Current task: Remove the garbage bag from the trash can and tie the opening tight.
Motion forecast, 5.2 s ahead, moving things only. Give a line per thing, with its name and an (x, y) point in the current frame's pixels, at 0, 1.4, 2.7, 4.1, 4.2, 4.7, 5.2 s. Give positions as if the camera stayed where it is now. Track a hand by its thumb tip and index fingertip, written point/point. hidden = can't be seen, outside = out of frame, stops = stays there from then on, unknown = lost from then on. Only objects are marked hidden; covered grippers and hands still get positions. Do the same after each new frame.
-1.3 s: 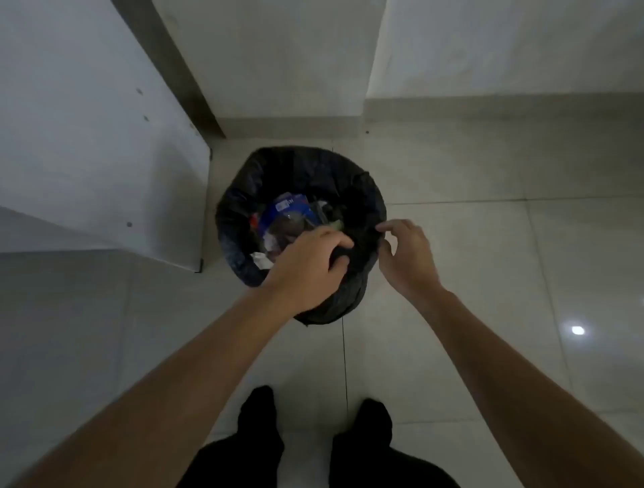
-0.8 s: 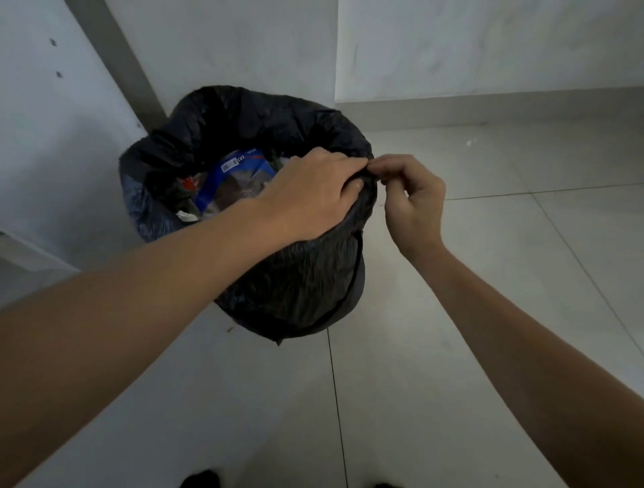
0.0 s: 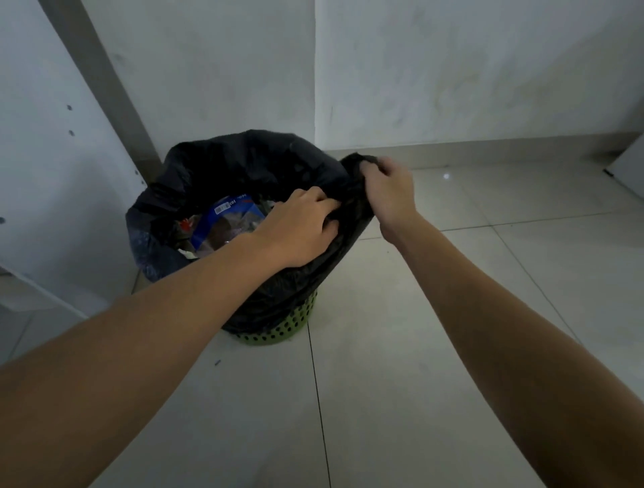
black plastic garbage bag: (252, 221) (239, 233) (230, 223) (215, 220) (208, 217) (229, 221) (234, 216)
left hand: (338, 220)/(340, 206) (137, 225)/(181, 254) (133, 178)/(138, 175) (236, 147)/(220, 109) (224, 133)/(212, 99) (206, 135)/(222, 111) (197, 168)/(215, 147)
right hand: (364, 167)/(353, 171) (247, 253)/(282, 216) (251, 252)/(276, 216) (254, 116)/(219, 106) (245, 103)/(205, 101) (254, 112)/(272, 151) (259, 108)/(246, 87)

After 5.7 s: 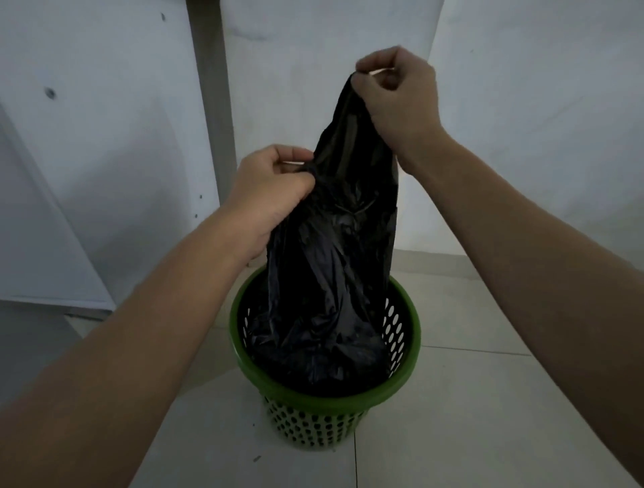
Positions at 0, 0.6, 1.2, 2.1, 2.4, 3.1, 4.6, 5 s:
left hand: (306, 185)/(316, 157) (281, 120)/(316, 87) (289, 126)/(283, 88) (314, 114)/(326, 99) (348, 162)/(331, 97) (366, 168)/(348, 69) (362, 128)/(385, 75) (318, 202)/(307, 176)
right hand: (360, 80)/(360, 73) (317, 139)/(314, 126) (320, 129)/(307, 114) (348, 117)/(339, 117) (352, 75)/(341, 73) (376, 123)/(368, 122) (313, 177)/(311, 150) (318, 126)/(322, 112)

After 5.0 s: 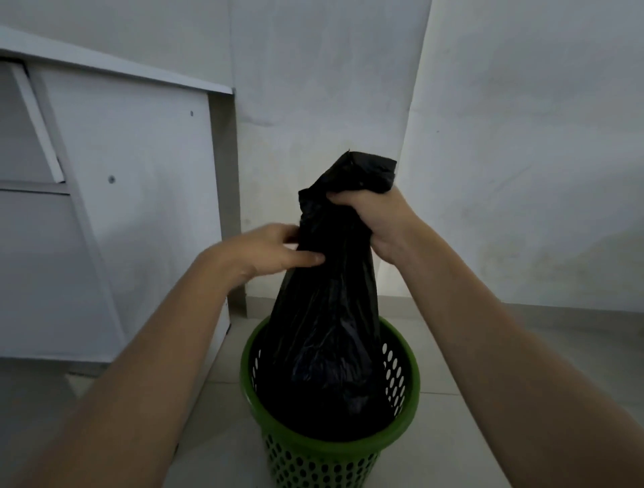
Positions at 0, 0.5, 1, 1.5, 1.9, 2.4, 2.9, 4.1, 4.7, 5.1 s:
black plastic garbage bag: (328, 312) (317, 299) (322, 309) (327, 324) (328, 351) (333, 349) (338, 369) (324, 381) (327, 383) (328, 383)
left hand: (326, 259)/(314, 236) (296, 169)/(292, 203) (337, 188)/(321, 172) (341, 238)/(354, 254) (347, 240)/(360, 250) (322, 367)/(310, 289) (352, 335)/(344, 327) (346, 307)/(343, 301) (341, 384)/(342, 321) (333, 348)/(343, 342)
right hand: (325, 200)/(327, 188) (313, 191)/(314, 178) (310, 198)/(307, 193) (315, 178)/(331, 175) (299, 325)/(300, 311) (325, 284)/(314, 297) (324, 283)/(325, 290) (303, 341)/(304, 335) (329, 322)/(331, 326) (318, 308)/(322, 314)

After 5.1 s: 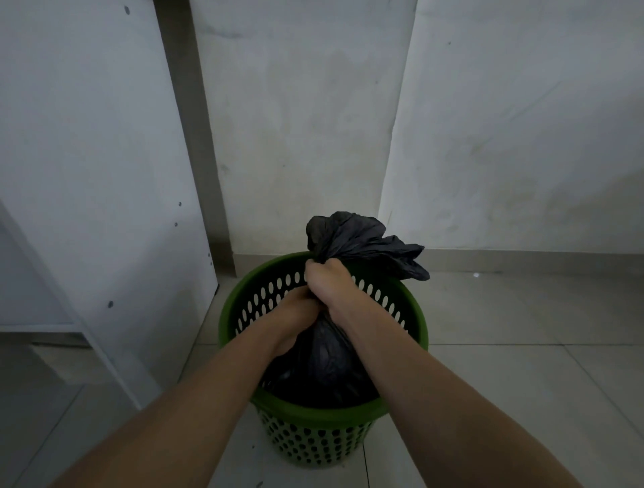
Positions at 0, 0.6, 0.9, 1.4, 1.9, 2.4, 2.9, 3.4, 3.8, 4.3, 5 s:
black plastic garbage bag: (324, 342) (332, 335) (330, 338) (339, 347) (329, 348) (328, 349) (326, 354) (333, 343) (324, 340) (327, 344) (326, 336)
left hand: (328, 303)/(340, 297) (326, 272)/(341, 304) (324, 279)/(334, 300) (350, 284)/(345, 303) (329, 277)/(331, 293) (307, 278)/(321, 268) (335, 290)/(342, 275) (346, 293)/(350, 305) (331, 266)/(336, 297) (333, 275)/(327, 300) (340, 271)/(335, 298)
right hand: (309, 260)/(314, 267) (349, 235)/(342, 245) (347, 265)/(353, 252) (346, 262)/(329, 253) (374, 258)/(362, 246) (360, 329)/(347, 286) (345, 330)/(340, 308) (330, 268)/(332, 282) (343, 308)/(327, 299) (333, 304)/(328, 296) (336, 300)/(324, 303)

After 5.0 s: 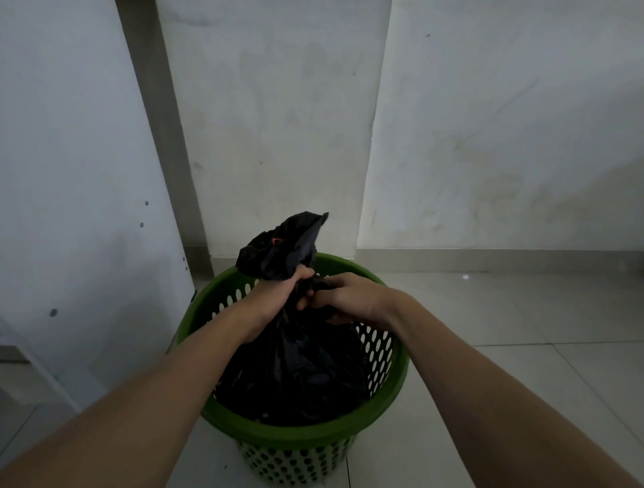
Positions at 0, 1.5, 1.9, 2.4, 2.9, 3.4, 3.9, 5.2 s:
left hand: (315, 270)/(308, 299) (314, 302)/(306, 289) (301, 298)/(299, 277) (296, 277)/(300, 285) (303, 278)/(306, 287) (296, 289)/(306, 266) (292, 286)/(298, 270) (292, 260)/(299, 279)
right hand: (310, 302)/(299, 305) (309, 284)/(320, 287) (310, 296)/(310, 298) (320, 280)/(316, 270) (315, 289)/(307, 273) (316, 281)/(313, 267) (314, 284)/(317, 266) (304, 289)/(313, 285)

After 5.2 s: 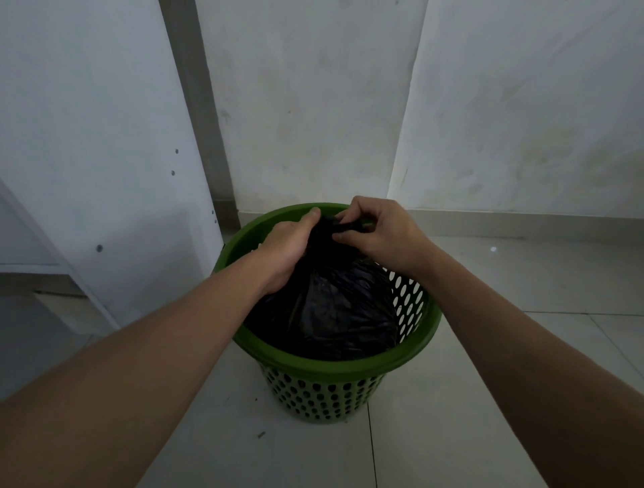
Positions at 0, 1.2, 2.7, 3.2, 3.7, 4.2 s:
black plastic garbage bag: (327, 297) (337, 293) (333, 288) (344, 295) (337, 289) (323, 290)
left hand: (324, 207)/(329, 229) (352, 240)/(347, 234) (332, 238)/(344, 223) (349, 251)/(345, 244) (341, 224)/(335, 237) (316, 248)/(322, 252)
right hand: (335, 237)/(345, 233) (327, 210)/(335, 211) (348, 176)/(357, 179) (331, 183)/(345, 176) (338, 169)/(349, 170) (307, 236)/(301, 239)

